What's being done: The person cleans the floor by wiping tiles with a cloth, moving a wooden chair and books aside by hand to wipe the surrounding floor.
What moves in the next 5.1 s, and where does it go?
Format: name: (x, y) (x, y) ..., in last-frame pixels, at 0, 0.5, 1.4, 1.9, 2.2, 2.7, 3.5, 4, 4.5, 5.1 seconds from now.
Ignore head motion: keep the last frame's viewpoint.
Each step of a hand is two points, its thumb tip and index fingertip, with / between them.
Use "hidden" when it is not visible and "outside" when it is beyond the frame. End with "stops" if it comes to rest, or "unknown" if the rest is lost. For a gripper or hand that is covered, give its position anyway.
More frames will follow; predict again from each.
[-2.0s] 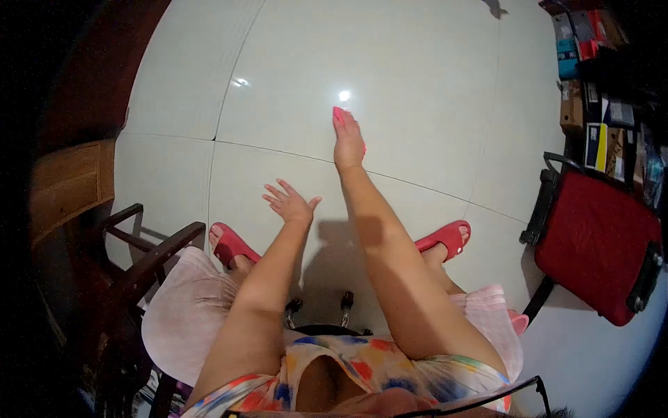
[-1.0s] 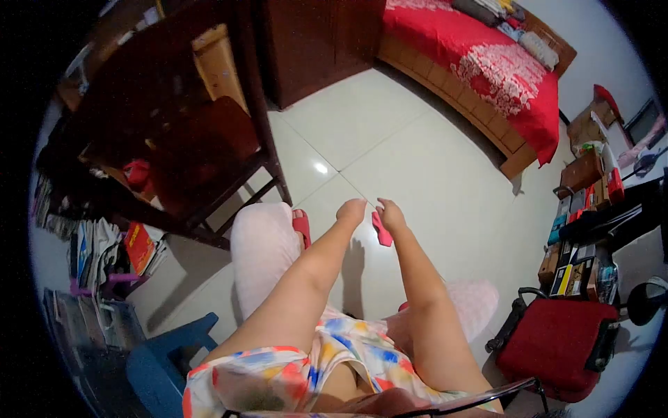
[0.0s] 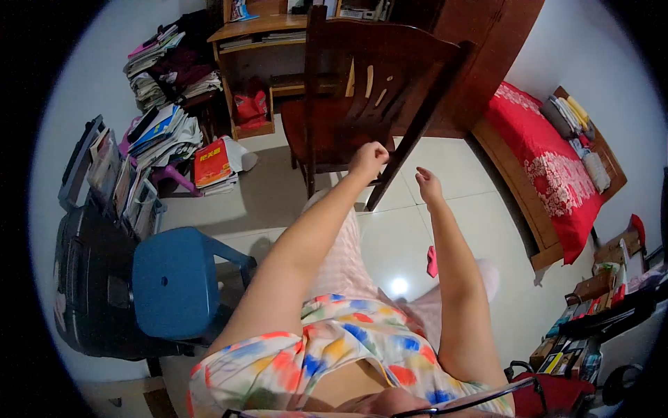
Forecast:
pink cleaning cloth: (432, 261) (432, 261) (432, 261) (432, 261) (432, 261) (432, 261) (432, 261) (432, 261) (434, 251) (407, 201)
dark wooden chair: (350, 115) (350, 115) (366, 103) (451, 109) (471, 123) (478, 128) stops
left hand: (386, 154)/(383, 157) (286, 137)/(295, 134) (327, 118)/(334, 121) (424, 106)/(431, 109) (446, 120)/(452, 124) (457, 122)/(462, 126) (383, 200)/(383, 204) (359, 239)/(356, 241) (348, 244)/(347, 247) (390, 193)/(387, 194)
right hand: (415, 174)/(416, 167) (430, 154)/(426, 157) (441, 115)/(432, 112) (503, 132)/(497, 127) (516, 143)/(511, 139) (517, 158)/(513, 153) (475, 181)/(467, 180) (439, 224)/(437, 222) (431, 255)/(434, 250) (415, 201)/(414, 197)

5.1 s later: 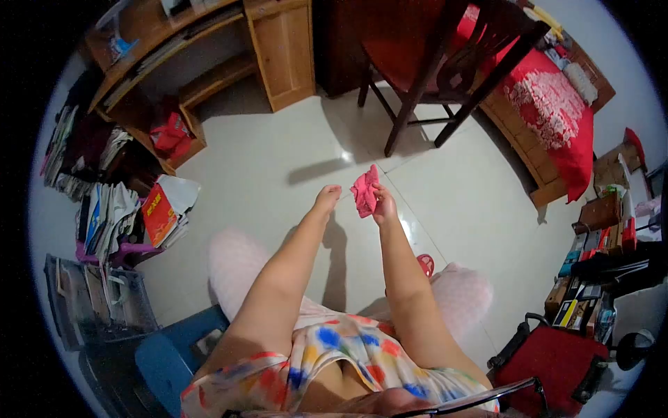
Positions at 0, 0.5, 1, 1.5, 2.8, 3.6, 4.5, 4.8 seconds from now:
pink cleaning cloth: (365, 192) (347, 169) (355, 154) (359, 166) (331, 112) (308, 92) (274, 103) (264, 120)
left hand: (342, 188)/(340, 186) (307, 178)/(305, 175) (285, 190)/(278, 189) (269, 194)/(263, 192) (254, 170)/(244, 166) (254, 176)/(243, 170) (254, 170)/(244, 164) (254, 169)/(244, 163)
right hand: (375, 191)/(373, 183) (355, 160)/(352, 152) (359, 154)/(365, 144) (369, 166)/(379, 162) (332, 117)/(341, 115) (311, 99)/(315, 95) (273, 118)/(275, 112) (268, 133)/(265, 128)

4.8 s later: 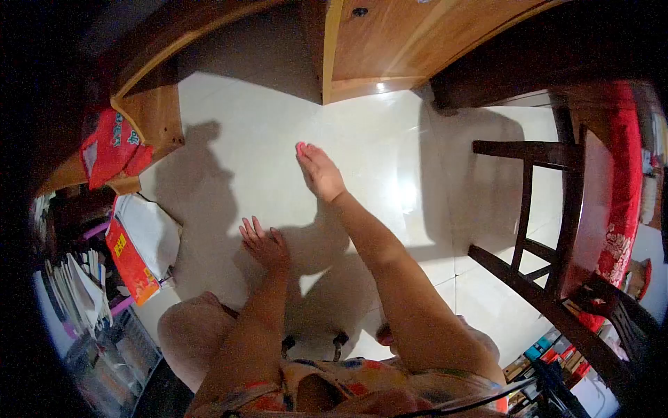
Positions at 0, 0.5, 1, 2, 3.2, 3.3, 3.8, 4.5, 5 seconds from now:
pink cleaning cloth: (302, 148) (433, 212) (427, 247) (308, 162) (292, 293) (273, 307) (304, 258) (271, 172) (303, 107)
left hand: (272, 229)/(254, 217) (271, 228)/(252, 217) (272, 227)/(253, 216) (271, 229)/(253, 217) (238, 275)/(229, 260) (222, 293)/(214, 277) (266, 272)/(254, 261) (210, 238)/(197, 234) (211, 206)/(200, 199)
right hand: (304, 162)/(299, 149) (432, 209)/(437, 202) (421, 244)/(436, 242) (309, 185)/(307, 164) (293, 297)/(280, 274) (271, 311)/(253, 288) (303, 258)/(297, 236) (269, 163)/(268, 158) (294, 108)/(306, 95)

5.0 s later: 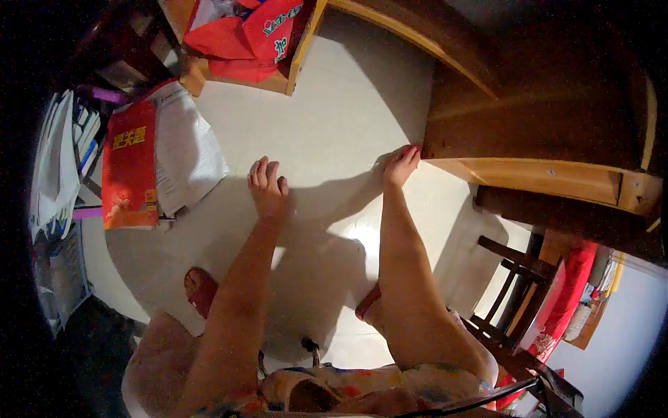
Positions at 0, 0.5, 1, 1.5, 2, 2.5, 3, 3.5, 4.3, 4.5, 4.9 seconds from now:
pink cleaning cloth: (411, 153) (418, 126) (392, 100) (363, 75) (332, 51) (316, 90) (426, 99) (355, 60) (302, 114) (313, 115) (419, 127)
left hand: (282, 178)/(276, 163) (296, 136)/(290, 123) (300, 131)/(289, 116) (304, 136)/(293, 119) (306, 137)/(293, 118) (301, 142)/(293, 126) (292, 159)/(283, 144) stops
right hand: (407, 149)/(417, 145) (404, 125)/(419, 115) (413, 78)/(425, 72) (363, 49)/(368, 39) (321, 59)/(315, 40) (317, 105)/(303, 91) (421, 95)/(423, 85) (352, 76)/(352, 59) (304, 127)/(292, 116) (320, 127)/(311, 114) (397, 129)/(403, 128)

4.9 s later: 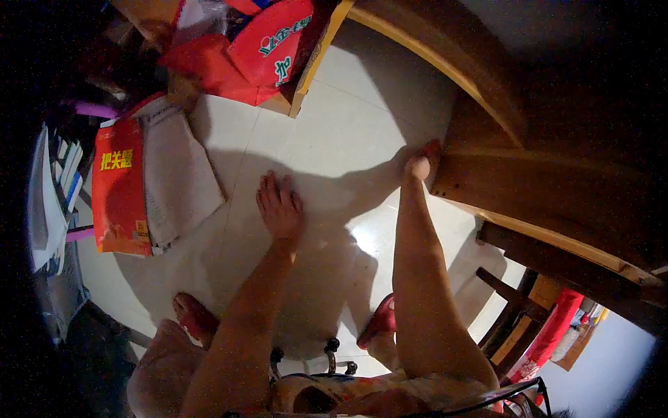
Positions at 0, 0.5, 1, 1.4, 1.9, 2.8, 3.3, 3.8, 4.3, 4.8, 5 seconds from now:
pink cleaning cloth: (430, 152) (328, 89) (294, 157) (295, 234) (420, 227) (377, 192) (376, 164) (253, 148) (264, 234) (282, 290) (273, 278)
left hand: (293, 194)/(285, 177) (293, 192)/(285, 176) (290, 197)/(282, 181) (267, 252)/(258, 238) (273, 257)/(265, 243) (273, 256)/(264, 241) (274, 258)/(263, 240) (278, 257)/(265, 241) (269, 266)/(261, 238) (163, 271)/(160, 240) (156, 234)/(140, 199)
right hand: (407, 152)/(414, 151) (326, 99)/(327, 82) (301, 170)/(289, 155) (298, 240)/(287, 227) (412, 225)/(425, 213) (372, 193)/(379, 180) (362, 166)/(377, 150) (264, 156)/(256, 139) (277, 238)/(262, 219) (267, 262)/(269, 250) (239, 221)/(242, 205)

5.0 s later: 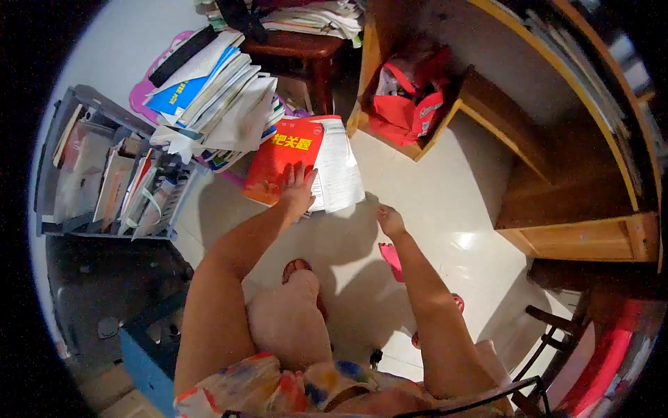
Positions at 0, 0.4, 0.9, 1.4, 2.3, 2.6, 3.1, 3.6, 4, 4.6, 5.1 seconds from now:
pink cleaning cloth: (391, 260) (391, 260) (391, 260) (391, 260) (391, 260) (391, 260) (389, 250) (393, 239) (420, 195) (386, 149) (383, 146)
red workbook with yellow title: (284, 159) (285, 159) (269, 159) (271, 156) (279, 164) (276, 161) (274, 162) (279, 163) (277, 162) (279, 160) (271, 179)
white printed papers: (339, 167) (336, 165) (319, 161) (312, 160) (319, 148) (319, 149) (319, 152) (333, 159) (328, 149) hidden hidden
left hand: (311, 198)/(313, 169) (306, 190)/(305, 163) (278, 167)/(276, 152) (281, 172)/(277, 156) (321, 204)/(320, 197) (311, 202)/(315, 194) (311, 206)/(314, 195) (318, 211)/(329, 197) (334, 196)/(343, 170) (339, 127)/(337, 129) (334, 167)/(332, 166)
right hand: (374, 212)/(376, 205) (355, 176)/(359, 172) (347, 169)/(343, 169) (330, 168)/(331, 166) (357, 211)/(357, 208) (377, 219)/(376, 214) (394, 262)/(392, 252) (399, 254)/(397, 240) (416, 202)/(422, 194) (388, 158)/(390, 150) (382, 159)/(383, 147)

